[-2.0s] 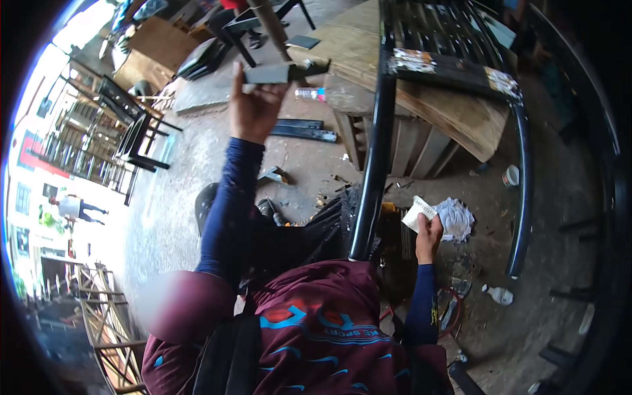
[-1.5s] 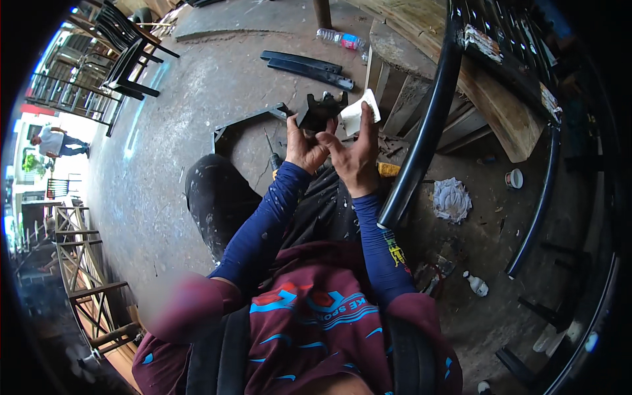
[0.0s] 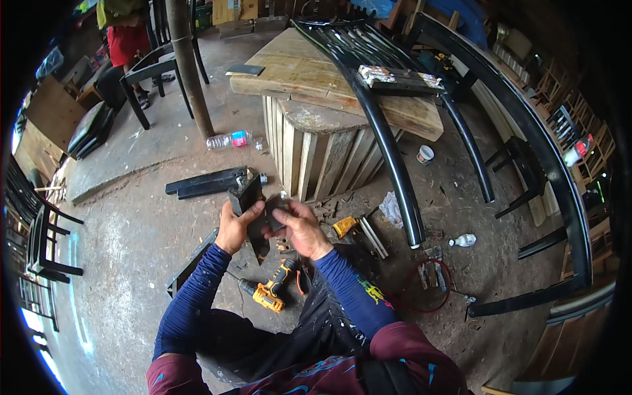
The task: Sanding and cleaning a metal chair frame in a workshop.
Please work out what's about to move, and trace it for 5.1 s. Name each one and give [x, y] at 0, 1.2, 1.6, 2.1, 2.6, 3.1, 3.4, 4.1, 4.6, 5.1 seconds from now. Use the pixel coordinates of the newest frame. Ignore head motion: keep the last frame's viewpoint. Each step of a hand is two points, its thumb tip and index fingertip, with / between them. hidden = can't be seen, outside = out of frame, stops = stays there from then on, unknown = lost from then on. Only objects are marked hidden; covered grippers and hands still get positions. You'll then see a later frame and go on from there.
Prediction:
white-backed grey sandpaper piece: [276, 210] [292, 169] [266, 183] [260, 176] [266, 171] [248, 181] [257, 177] [252, 183] [245, 203] [278, 157]
left hand: [265, 205]/[261, 197] [258, 210]/[262, 196] [268, 214]/[270, 201] [263, 212]/[264, 199] [256, 213]/[259, 199] [258, 217]/[259, 206] [260, 217]/[263, 202] [262, 217]/[263, 201] [263, 215]/[265, 192] [261, 221]/[264, 197]
right hand: [281, 207]/[273, 204] [294, 175]/[289, 167] [281, 189]/[271, 179] [277, 191]/[260, 178] [286, 181]/[268, 169] [264, 194]/[246, 180] [285, 182]/[269, 171] [277, 192]/[255, 175] [271, 210]/[250, 196] [292, 184]/[271, 168]

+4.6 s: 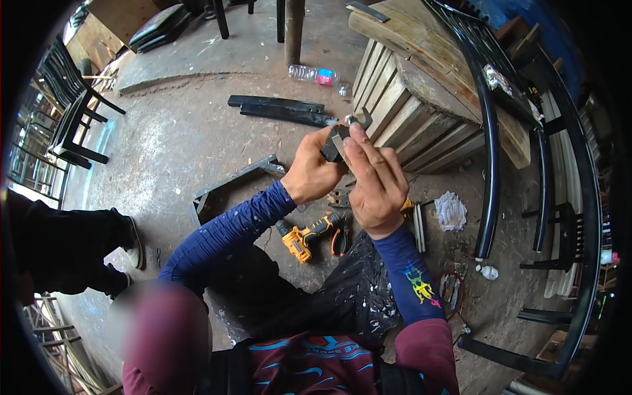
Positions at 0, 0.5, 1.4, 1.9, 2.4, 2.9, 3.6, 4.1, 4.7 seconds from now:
white-backed grey sandpaper piece: [341, 141] [397, 110] [393, 153] [457, 136] [503, 126] [516, 122] [504, 72] stops
short black notched chair rail: [336, 150] [334, 151] [305, 155] [346, 161] stops
dark rectangular sanding pad: [369, 12] [369, 12] [369, 12] [369, 12] [370, 14] [458, 65] [458, 55] [461, 77] [462, 69]
left hand: [346, 162]/[358, 140] [340, 167]/[354, 144] [321, 167]/[345, 146] [335, 155]/[357, 151] [363, 21]/[382, 17] [446, 63]/[466, 71] [443, 52]/[462, 66] [446, 66]/[471, 82] [443, 58]/[468, 71]
right hand: [364, 161]/[352, 136] [398, 144]/[389, 118] [400, 166]/[402, 150] [455, 215]/[457, 208] [513, 128]/[512, 117] [523, 126]/[525, 117] [511, 79]/[515, 72] stops

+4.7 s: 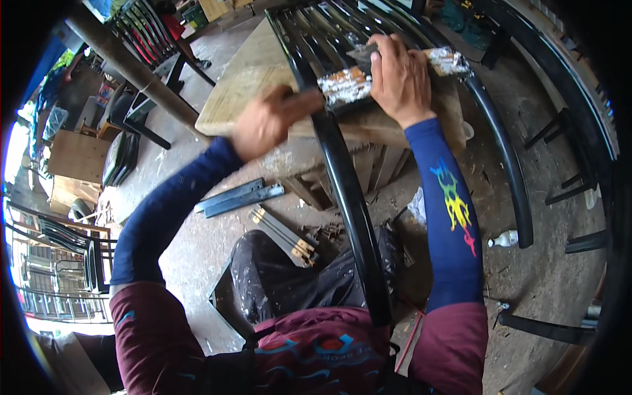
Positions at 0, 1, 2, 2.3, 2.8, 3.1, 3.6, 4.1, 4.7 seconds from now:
black slatted chair back frame: [392, 79] [388, 73] [386, 77] [387, 75] [391, 71] [387, 75] [388, 75] [382, 69] [385, 74]
white-backed grey sandpaper piece: [361, 54] [354, 48] [353, 55] [345, 51] [357, 46] [357, 54] [355, 55] [349, 49] [354, 53]
dark rectangular sanding pad: [304, 99] [297, 87] [298, 111] [292, 96] [295, 80] [304, 107] [302, 110] [293, 88] [301, 112]
left hand: [278, 106]/[313, 94] [284, 114]/[310, 97] [277, 113]/[316, 106] [271, 114]/[306, 97] [276, 105]/[309, 89] [280, 109]/[315, 98] [290, 111]/[321, 107] [278, 104]/[313, 96] [277, 112]/[314, 101]

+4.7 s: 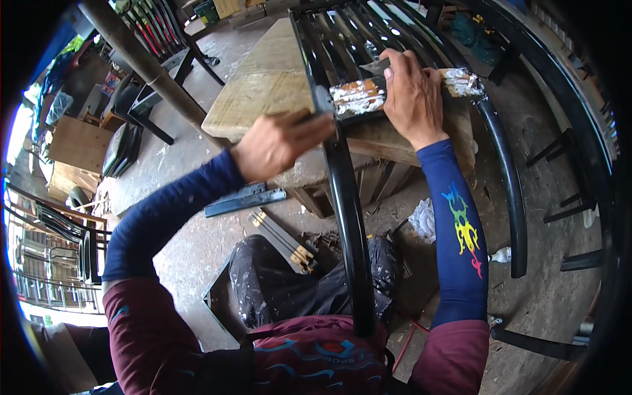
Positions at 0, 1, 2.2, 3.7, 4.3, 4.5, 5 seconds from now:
black slatted chair back frame: [405, 92] [398, 87] [402, 88] [410, 107] [413, 100] [370, 98] [276, 88]
white-backed grey sandpaper piece: [374, 67] [366, 63] [369, 62] [379, 214] [526, 219] [482, 241] [419, 177]
dark rectangular sanding pad: [315, 121] [305, 95] [310, 102] [301, 173] hidden hidden hidden
left hand: [290, 119]/[330, 112] [301, 116]/[323, 106] [295, 118]/[326, 111] [297, 167]/[301, 165] [370, 266]/[353, 226] [270, 233]/[266, 215] [167, 195]/[165, 176]
right hand: [391, 73]/[384, 54] [386, 72]/[380, 55] [384, 71]/[378, 54] [383, 211]/[391, 195] [531, 215]/[530, 217] [473, 245]/[472, 251] [428, 194]/[407, 169]

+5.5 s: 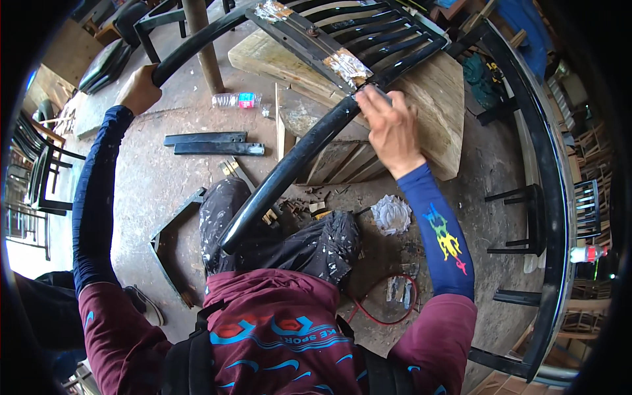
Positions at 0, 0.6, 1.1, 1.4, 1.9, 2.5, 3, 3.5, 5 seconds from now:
white-backed grey sandpaper piece: [377, 96] [368, 90] [371, 104] [375, 89] [368, 112] [374, 94] [365, 111] [368, 103] [363, 104]
left hand: [155, 85]/[162, 68] [164, 83]/[169, 54] [329, 143]/[322, 121] [317, 143]/[314, 123] [317, 148]/[314, 127] [318, 146]/[315, 126] [317, 143]/[314, 123] [319, 143]/[316, 127] [316, 143]/[313, 123]
right hand: [379, 108]/[366, 92] [378, 106]/[364, 88] [390, 110]/[370, 96] [386, 113]/[366, 96] [381, 118]/[363, 100] [387, 106]/[372, 93] [380, 114]/[364, 99] [387, 112]/[370, 94] [372, 122]/[355, 101]

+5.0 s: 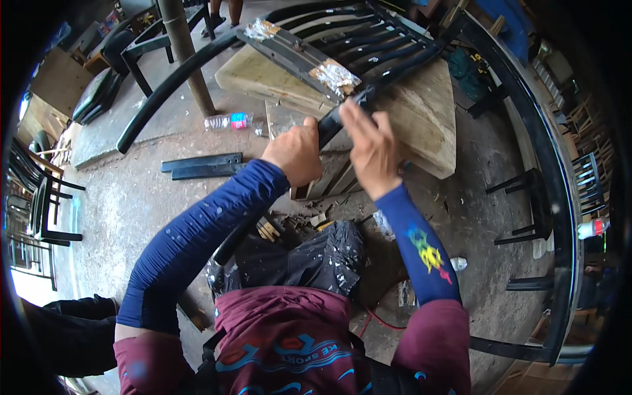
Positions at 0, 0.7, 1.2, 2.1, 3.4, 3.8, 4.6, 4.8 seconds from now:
white-backed grey sandpaper piece: [352, 111] [356, 116] [354, 108] [380, 131] [370, 94] [380, 90] [361, 104] [356, 109]
left hand: [310, 155]/[305, 135] [305, 156]/[301, 134] [309, 147]/[304, 127] [352, 96]/[354, 95] [309, 154]/[304, 143] [318, 156]/[312, 144] [312, 159]/[305, 142] [308, 158]/[302, 141]
right hand: [363, 128]/[343, 108] [370, 127]/[344, 105] [374, 120]/[354, 105] [408, 132]/[390, 118] [392, 105]/[365, 94] [397, 100]/[371, 82] [382, 110]/[357, 101] [382, 117]/[353, 106]

